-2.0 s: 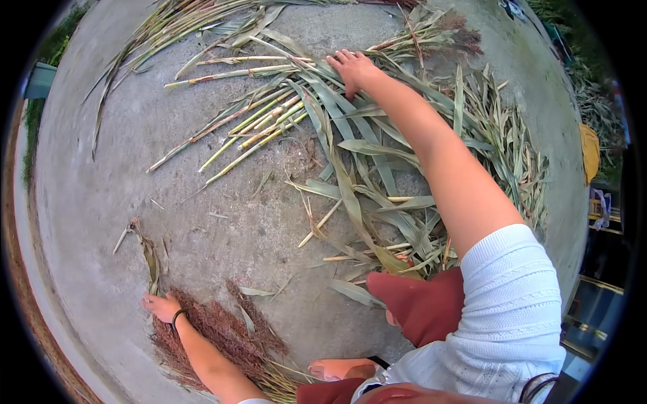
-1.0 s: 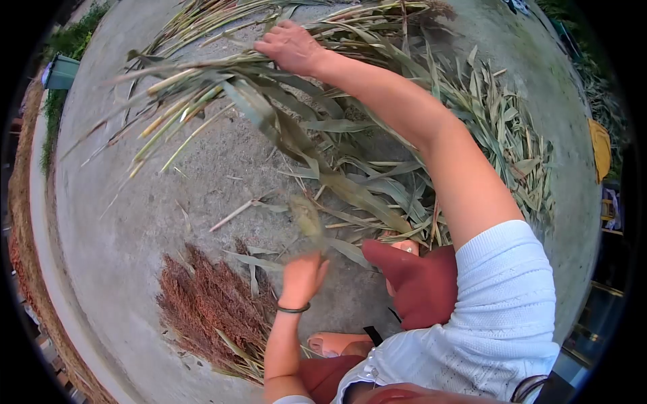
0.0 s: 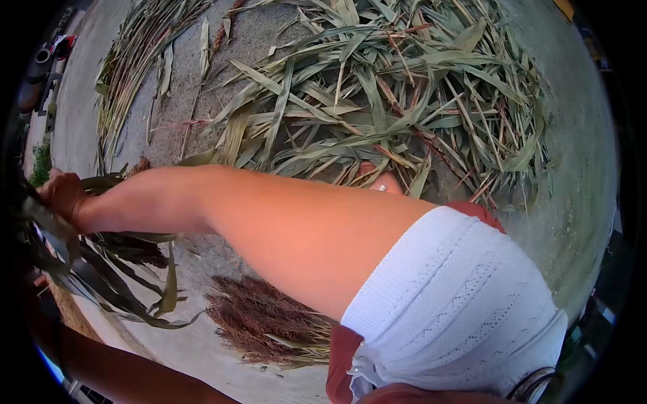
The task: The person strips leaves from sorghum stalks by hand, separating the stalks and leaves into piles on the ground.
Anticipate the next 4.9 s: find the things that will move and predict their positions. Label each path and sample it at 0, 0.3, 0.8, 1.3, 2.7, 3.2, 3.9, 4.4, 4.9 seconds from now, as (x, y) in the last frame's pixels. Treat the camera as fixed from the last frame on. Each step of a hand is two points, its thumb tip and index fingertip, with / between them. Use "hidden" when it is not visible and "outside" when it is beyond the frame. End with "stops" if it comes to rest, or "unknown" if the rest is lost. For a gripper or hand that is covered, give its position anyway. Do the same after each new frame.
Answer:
bundle of leafy sorghum stalks: (56, 212) (188, 109) (222, 132) (224, 140) (212, 150) stops
sorghum stalk with red seed head: hidden hidden hidden hidden (221, 276) (234, 279) (237, 307) (281, 401) (300, 370)
handful of green sorghum leaves: hidden hidden hidden hidden (152, 275) (223, 195) (248, 256) (353, 2) hidden
right hand: (50, 207)/(51, 204) (178, 87)/(174, 94) (212, 115)/(211, 107) (231, 126)/(225, 125) (168, 281)/(179, 288) (253, 176)/(268, 174) (255, 270)/(276, 280) (366, 12)/(369, 4) (235, 160)/(233, 154)

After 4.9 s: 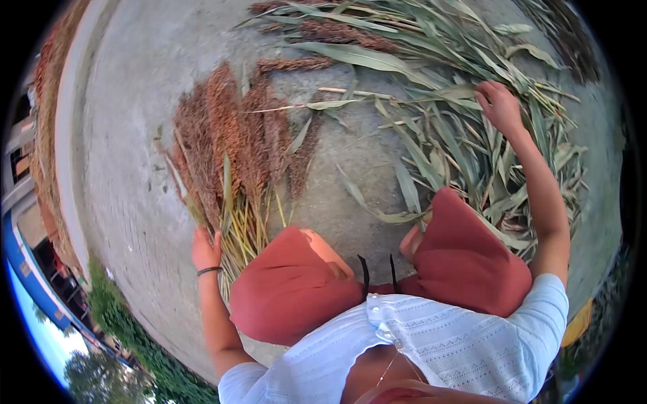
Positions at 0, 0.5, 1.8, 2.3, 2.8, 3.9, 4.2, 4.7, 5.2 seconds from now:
sorghum stalk with red seed head: hidden (447, 65) (456, 101) (424, 114) (354, 133) (389, 109) (366, 127) (242, 36) (181, 350)
handful of green sorghum leaves: hidden hidden hidden (400, 69) (450, 72) outside (415, 4) (582, 226) hidden
left hand: (211, 232)/(200, 230) (281, 139)/(261, 119) (360, 41)/(355, 57) (349, 43)/(343, 43) (224, 50)/(235, 55) (303, 22)/(320, 38) (235, 34)/(254, 33) (89, 160)/(94, 155) unknown
right hand: (480, 93)/(483, 89) (458, 65)/(458, 61) (449, 104)/(449, 93) (420, 102)/(418, 93) (462, 102)/(461, 123) outside/(346, 13) outside/(385, 9) (582, 236)/(585, 237) (464, 65)/(464, 61)

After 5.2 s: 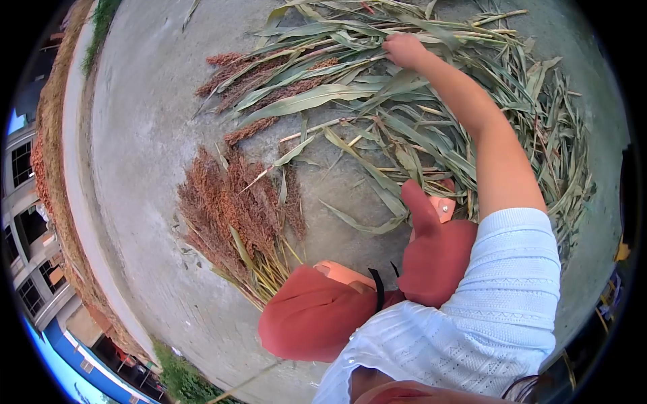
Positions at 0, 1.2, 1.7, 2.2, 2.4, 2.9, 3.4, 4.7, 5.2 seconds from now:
sorghum stalk with red seed head: hidden (276, 133) (279, 132) (270, 124) (304, 187) (293, 189) (167, 199) hidden hidden
sorghum stalk with small seed head: hidden hidden hidden hidden hidden hidden hidden (299, 111) (329, 115)
handful of green sorghum leaves: hidden (200, 126) (351, 27) (548, 65) (480, 28) hidden hidden hidden hidden
left hand: outside/(113, 402) (191, 140)/(213, 139) (157, 195)/(172, 191) (151, 225)/(164, 221) (151, 225)/(164, 223) (155, 238)/(168, 237) (129, 303)/(140, 298) (215, 189)/(225, 175) (230, 131)/(257, 138)
right hand: (388, 54)/(387, 50) (253, 135)/(258, 136) (367, 50)/(367, 70) (542, 82)/(542, 87) (486, 53)/(483, 58) (416, 135)/(422, 130) (548, 115)/(556, 116) (330, 111)/(330, 102) (319, 125)/(319, 119)

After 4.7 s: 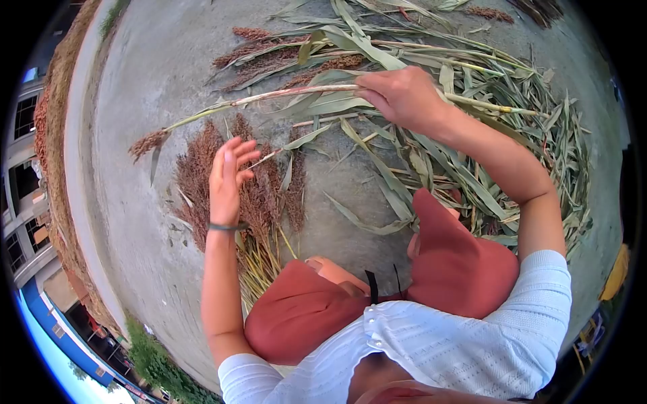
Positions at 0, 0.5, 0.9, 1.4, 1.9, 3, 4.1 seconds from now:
sorghum stalk with small seed head: (334, 88) (361, 99) (327, 121) (316, 123) (313, 133) (261, 178) hidden
handful of green sorghum leaves: (364, 48) (369, 56) (335, 78) (402, 59) (598, 138) hidden hidden
left hand: (226, 155)/(238, 143) (255, 95)/(281, 109) (186, 113)/(209, 112) (161, 164)/(174, 157) (146, 179)/(160, 175) (141, 177)/(157, 174) unknown
right hand: (366, 93)/(366, 85) (349, 107)/(351, 101) (342, 95)/(354, 75) (439, 90)/(437, 103) (603, 179)/(602, 191) (570, 142)/(578, 139) unknown

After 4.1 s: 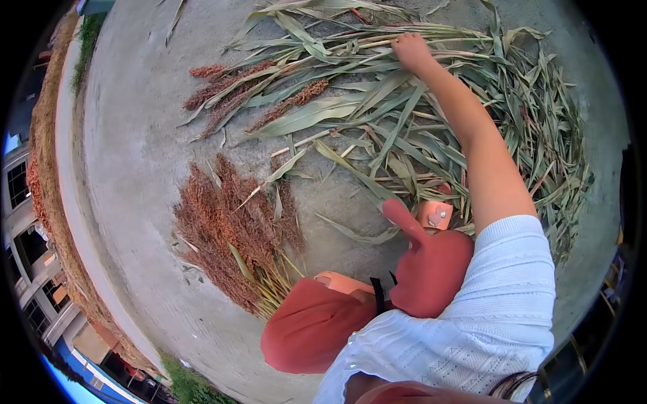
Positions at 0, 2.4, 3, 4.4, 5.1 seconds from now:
sorghum stalk with red seed head: hidden (379, 43) (315, 63) (297, 152) (221, 213)
handful of green sorghum leaves: hidden hidden hidden (443, 48) (583, 84)

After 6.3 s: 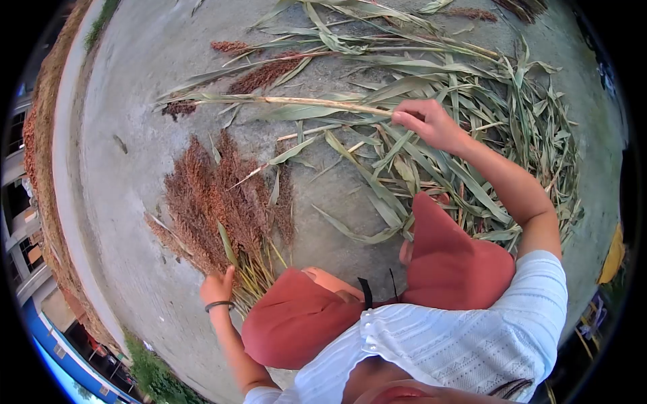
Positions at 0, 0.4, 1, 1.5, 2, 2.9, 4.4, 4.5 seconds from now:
sorghum stalk with dark seed head: (303, 101) (264, 147) (279, 144) (198, 244) (202, 402) hidden hidden hidden
sorghum stalk with thin head: hidden hidden hidden hidden (346, 57) (251, 157) hidden hidden
long narrow sorghum leaf: (207, 81) (135, 166) (226, 72) (553, 116) hidden hidden hidden hidden
left hand: (232, 270)/(224, 280) (180, 149)/(193, 145) (181, 135)/(193, 142) (93, 309)/(97, 307) unknown
right hand: (397, 116)/(397, 122) (385, 154)/(386, 159) (320, 106)/(323, 127) (552, 124)/(554, 123) (390, 54)/(387, 49) (373, 166)/(371, 160) unknown

